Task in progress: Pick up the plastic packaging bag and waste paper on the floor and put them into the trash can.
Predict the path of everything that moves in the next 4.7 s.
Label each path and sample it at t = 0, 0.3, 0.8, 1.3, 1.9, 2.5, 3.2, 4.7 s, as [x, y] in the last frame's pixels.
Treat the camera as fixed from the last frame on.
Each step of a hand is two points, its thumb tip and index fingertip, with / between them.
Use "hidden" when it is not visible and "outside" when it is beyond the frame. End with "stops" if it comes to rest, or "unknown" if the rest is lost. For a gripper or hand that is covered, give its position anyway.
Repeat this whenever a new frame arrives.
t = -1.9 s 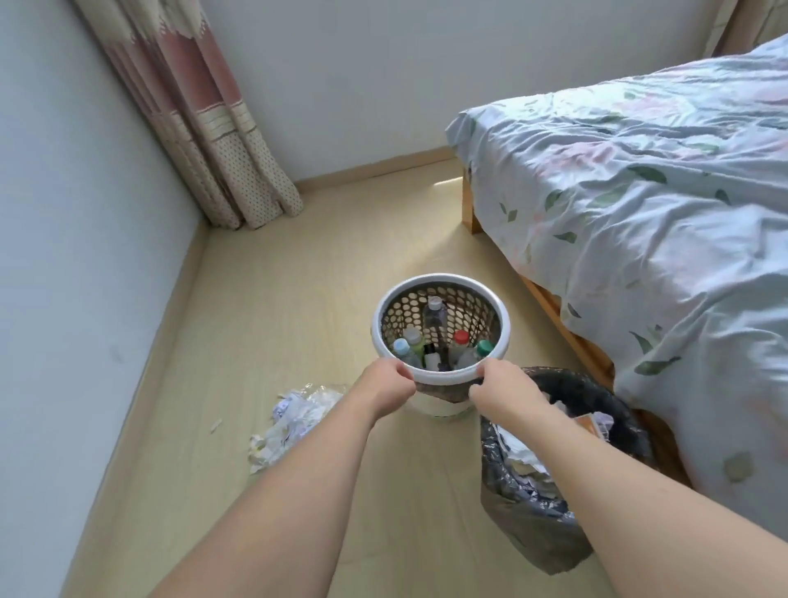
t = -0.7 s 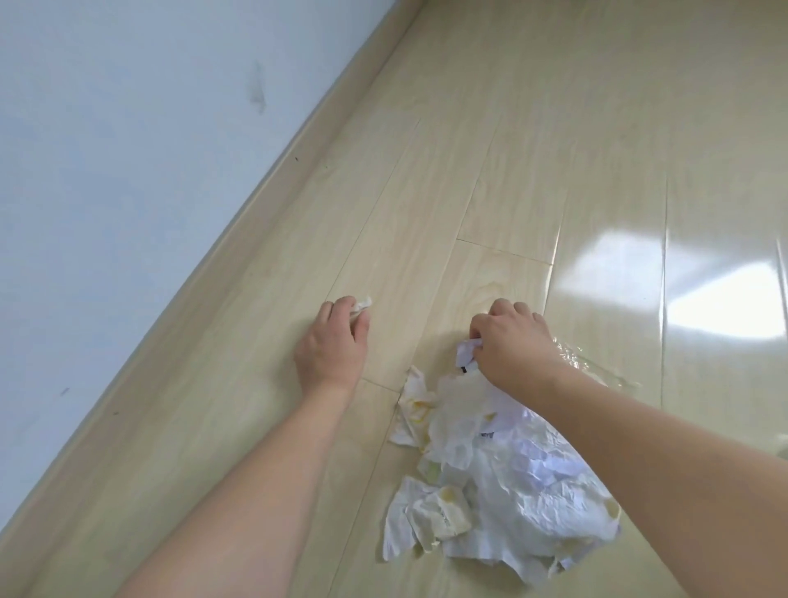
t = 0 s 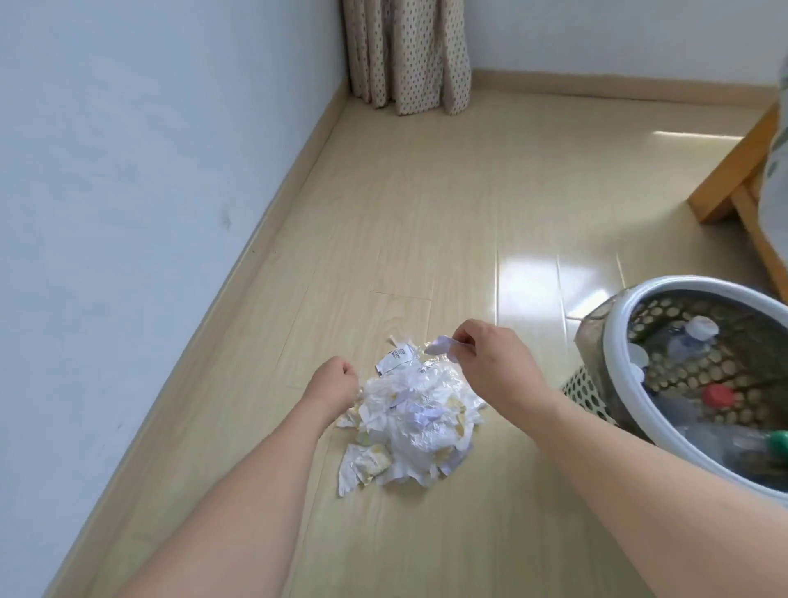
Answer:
tiny white paper scrap: [453, 406] [638, 488] hidden hidden hidden hidden hidden hidden
small lavender paper scrap: [440, 346] [689, 474] hidden hidden hidden hidden hidden hidden
yellow-stained tissue scrap: [350, 417] [350, 417] [350, 417] [350, 417] [350, 417] [354, 400] [351, 406] [336, 397]
flat white paper piece: [396, 360] [396, 360] [396, 360] [396, 360] [396, 360] [390, 370] [389, 371] [398, 319]
left hand: [344, 376]/[350, 380] [570, 438]/[571, 455] outside outside [312, 404]/[324, 404] [357, 412]/[352, 394] [339, 411]/[338, 416] [327, 392]/[331, 399]
right hand: [456, 339]/[458, 353] [714, 467]/[708, 477] outside outside [437, 370]/[422, 363] [401, 360]/[394, 353] [393, 356]/[383, 350] [417, 306]/[421, 314]

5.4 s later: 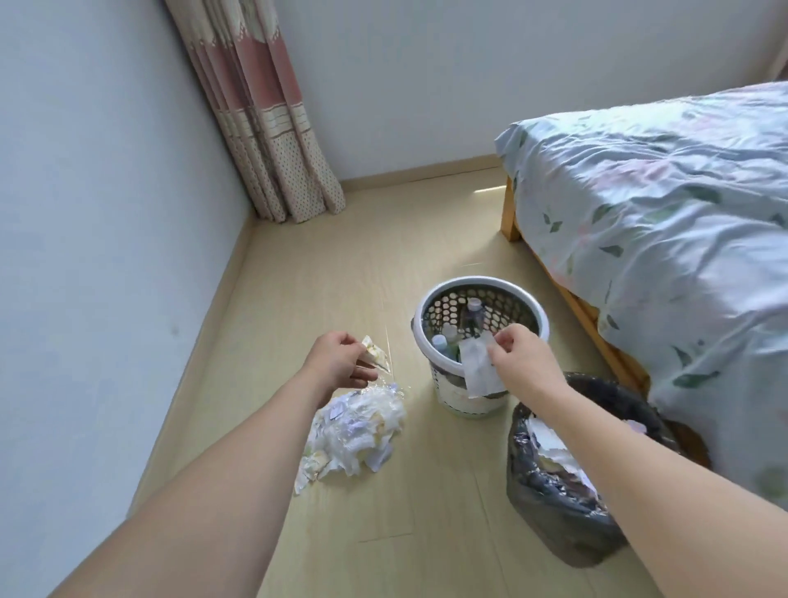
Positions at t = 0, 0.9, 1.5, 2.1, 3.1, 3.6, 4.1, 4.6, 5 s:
crumpled lavender-white paper: [326, 419] [326, 419] [326, 419] [339, 419] [554, 391] [591, 430] hidden hidden hidden
folded lavender paper scrap: [364, 422] [364, 422] [364, 422] [368, 430] [603, 412] hidden hidden hidden hidden
left hand: [360, 350]/[362, 351] [415, 421]/[422, 427] [276, 437]/[285, 441] [339, 404]/[339, 409] [535, 393]/[542, 407] [522, 408]/[518, 419] [314, 415]/[320, 423] [310, 466]/[307, 456] [304, 482]/[303, 485]
right hand: [490, 336]/[491, 341] [540, 422]/[531, 425] [367, 409]/[361, 404] [371, 423]/[373, 425] [621, 425]/[620, 435] [624, 421]/[615, 407] [411, 425]/[407, 427] [377, 447]/[373, 432] [363, 428]/[368, 435]

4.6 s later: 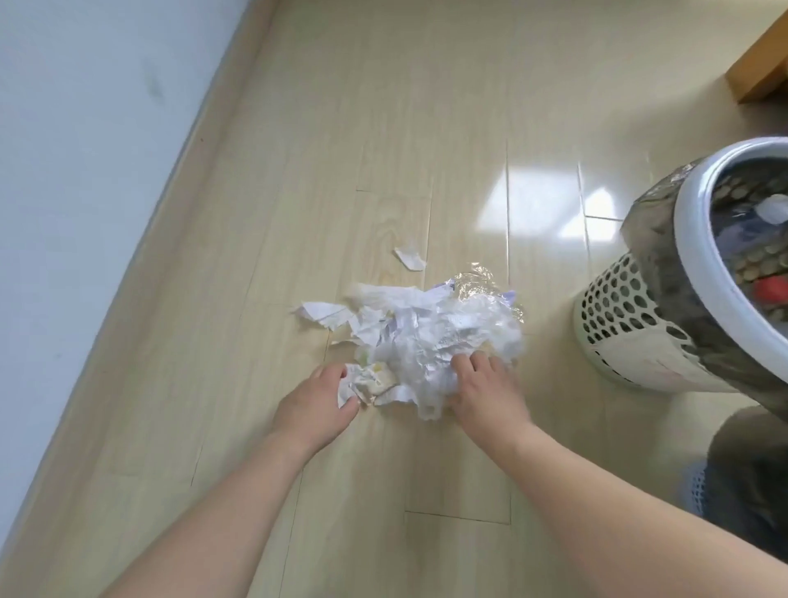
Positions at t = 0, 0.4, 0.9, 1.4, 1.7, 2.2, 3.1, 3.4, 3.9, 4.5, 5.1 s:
torn white tissue piece: [352, 383] [348, 395] [331, 344] outside outside hidden hidden hidden hidden hidden hidden
large crumpled white tissue: [453, 345] [438, 347] [500, 337] outside outside outside stops
folded yellow-stained tissue: [379, 377] [379, 377] [379, 377] [379, 377] [379, 377] [379, 377] [379, 377] [368, 385] [344, 388] outside outside
short white paper strip: hidden hidden hidden hidden hidden hidden hidden [426, 408] [467, 419] outside hidden
left hand: [352, 395]/[345, 375] [337, 410]/[334, 411] [319, 348]/[308, 366] outside outside outside [343, 406]/[340, 413] [364, 386]/[347, 378] [343, 398]/[330, 403] outside outside
right hand: [464, 396]/[459, 369] [454, 368]/[457, 380] [536, 317]/[547, 349] outside outside outside [476, 441]/[473, 457] [423, 416]/[429, 417] [476, 431]/[468, 438] outside outside

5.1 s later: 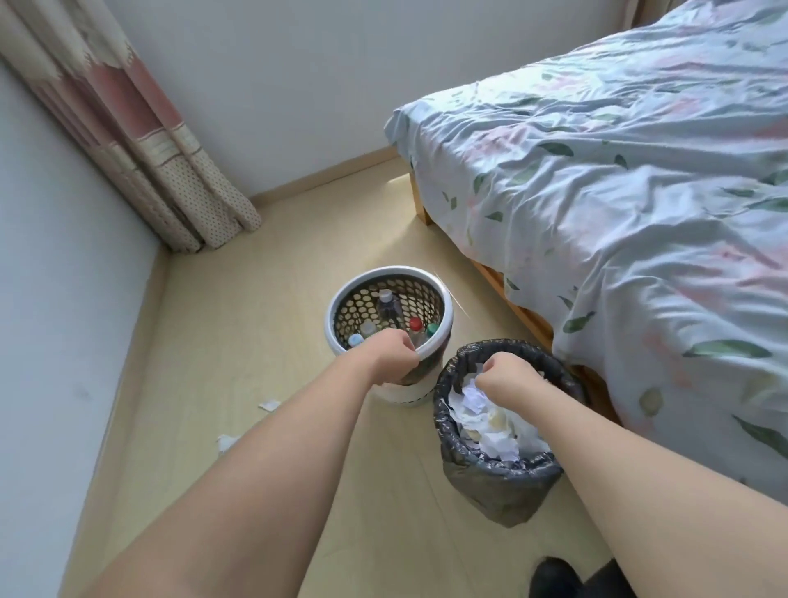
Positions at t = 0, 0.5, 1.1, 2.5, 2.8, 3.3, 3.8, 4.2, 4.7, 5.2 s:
pointed white paper scrap: hidden hidden [267, 459] [401, 372] [484, 386] hidden hidden hidden hidden hidden
small pale paper scrap: hidden hidden [300, 445] [473, 370] hidden hidden hidden hidden hidden hidden
small blue wrapper: [299, 464] [299, 464] [299, 464] [299, 464] [299, 464] [299, 464] [299, 464] [299, 464] [303, 459] [323, 455]
left hand: [408, 357]/[414, 363] [182, 447]/[194, 451] [273, 457]/[264, 462] [393, 362]/[391, 361] [481, 391]/[482, 392] [383, 385]/[387, 391] [220, 458]/[226, 464] [261, 476]/[267, 477] [261, 481]/[263, 479] [293, 490]/[285, 482]
right hand: [487, 381]/[487, 384] [280, 440]/[282, 447] [308, 454]/[307, 454] [488, 369]/[478, 374] [517, 382]/[513, 383] [473, 376]/[468, 368] [302, 432]/[302, 427] [302, 464]/[306, 460] [308, 461]/[302, 467] [332, 455]/[328, 467]

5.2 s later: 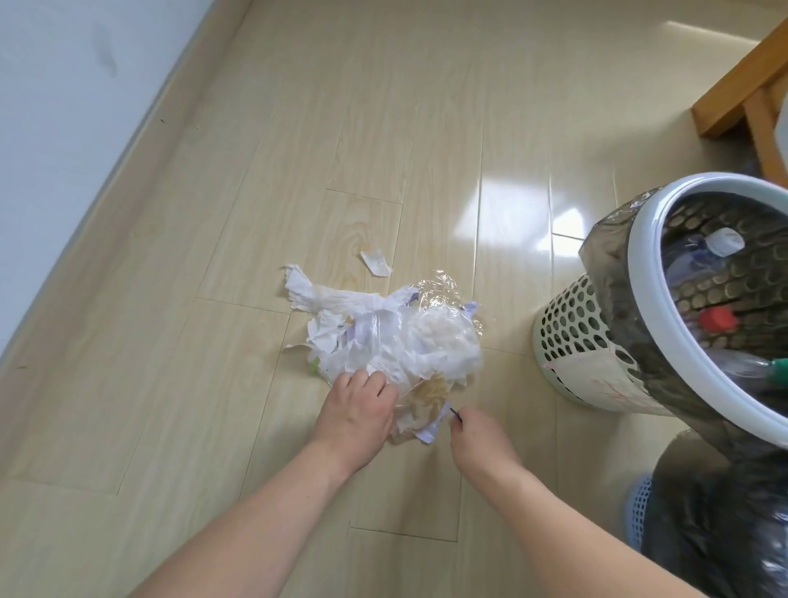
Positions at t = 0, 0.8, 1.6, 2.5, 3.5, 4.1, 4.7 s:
small blue wrapper: [456, 414] [639, 464] hidden hidden hidden hidden hidden
tan paper sheet: [425, 402] [425, 402] [425, 402] [425, 402] [405, 394] [403, 396] outside
small white tissue scrap: [323, 333] [323, 333] [323, 333] [323, 333] [314, 336] [293, 341] [694, 418]
left hand: [382, 424]/[380, 410] [508, 400]/[504, 416] outside [336, 414]/[339, 416] [300, 347]/[311, 335] [270, 336]/[285, 331] [719, 430]/[718, 461]
right hand: [462, 418]/[458, 439] [631, 466]/[631, 492] outside [467, 447]/[445, 418] [435, 382]/[424, 388] [435, 375]/[426, 378] outside

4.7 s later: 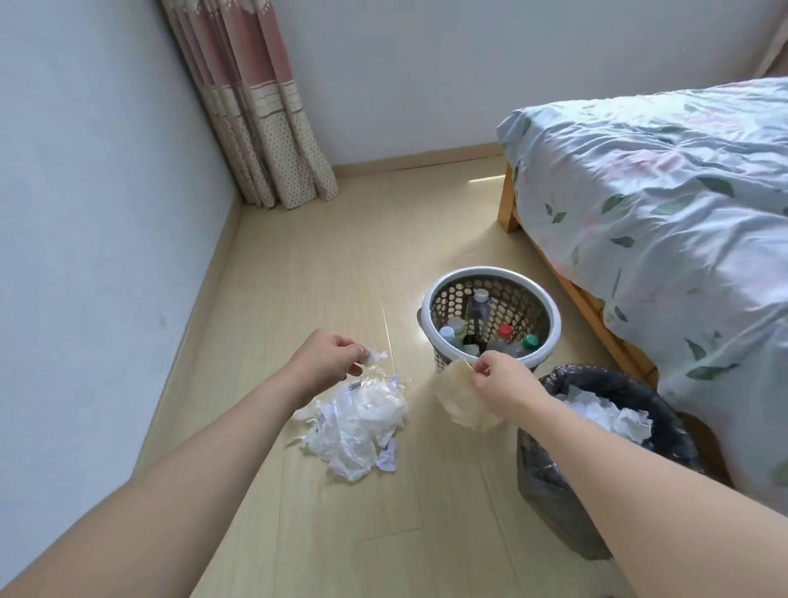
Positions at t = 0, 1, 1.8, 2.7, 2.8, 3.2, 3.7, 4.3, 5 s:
tan paper sheet: [463, 396] [644, 444] [639, 451] [639, 451] [639, 451] [639, 451] [639, 451] [639, 451] hidden
small white tissue scrap: [373, 358] [606, 417] hidden hidden hidden hidden hidden hidden hidden
long twisted white paper strip: hidden hidden hidden [303, 440] [303, 441] [294, 433] [278, 392] [496, 363] [655, 398]
thin translucent white sheet: [347, 444] [347, 444] [347, 444] [346, 444] [347, 444] [355, 422] [397, 374] [588, 378] [638, 435]
left hand: [362, 354]/[368, 362] [593, 429]/[593, 427] [305, 420]/[308, 423] [292, 458]/[296, 441] [289, 459]/[291, 441] [265, 430]/[274, 415] [266, 352]/[281, 338] [506, 299]/[509, 300] [637, 383]/[636, 403]
right hand: [477, 369]/[472, 374] [668, 432]/[662, 409] [398, 423]/[393, 405] [369, 447]/[367, 451] [367, 443]/[369, 450] [369, 420]/[370, 424] [419, 370]/[422, 387] [625, 391]/[624, 401] [669, 448]/[650, 437]

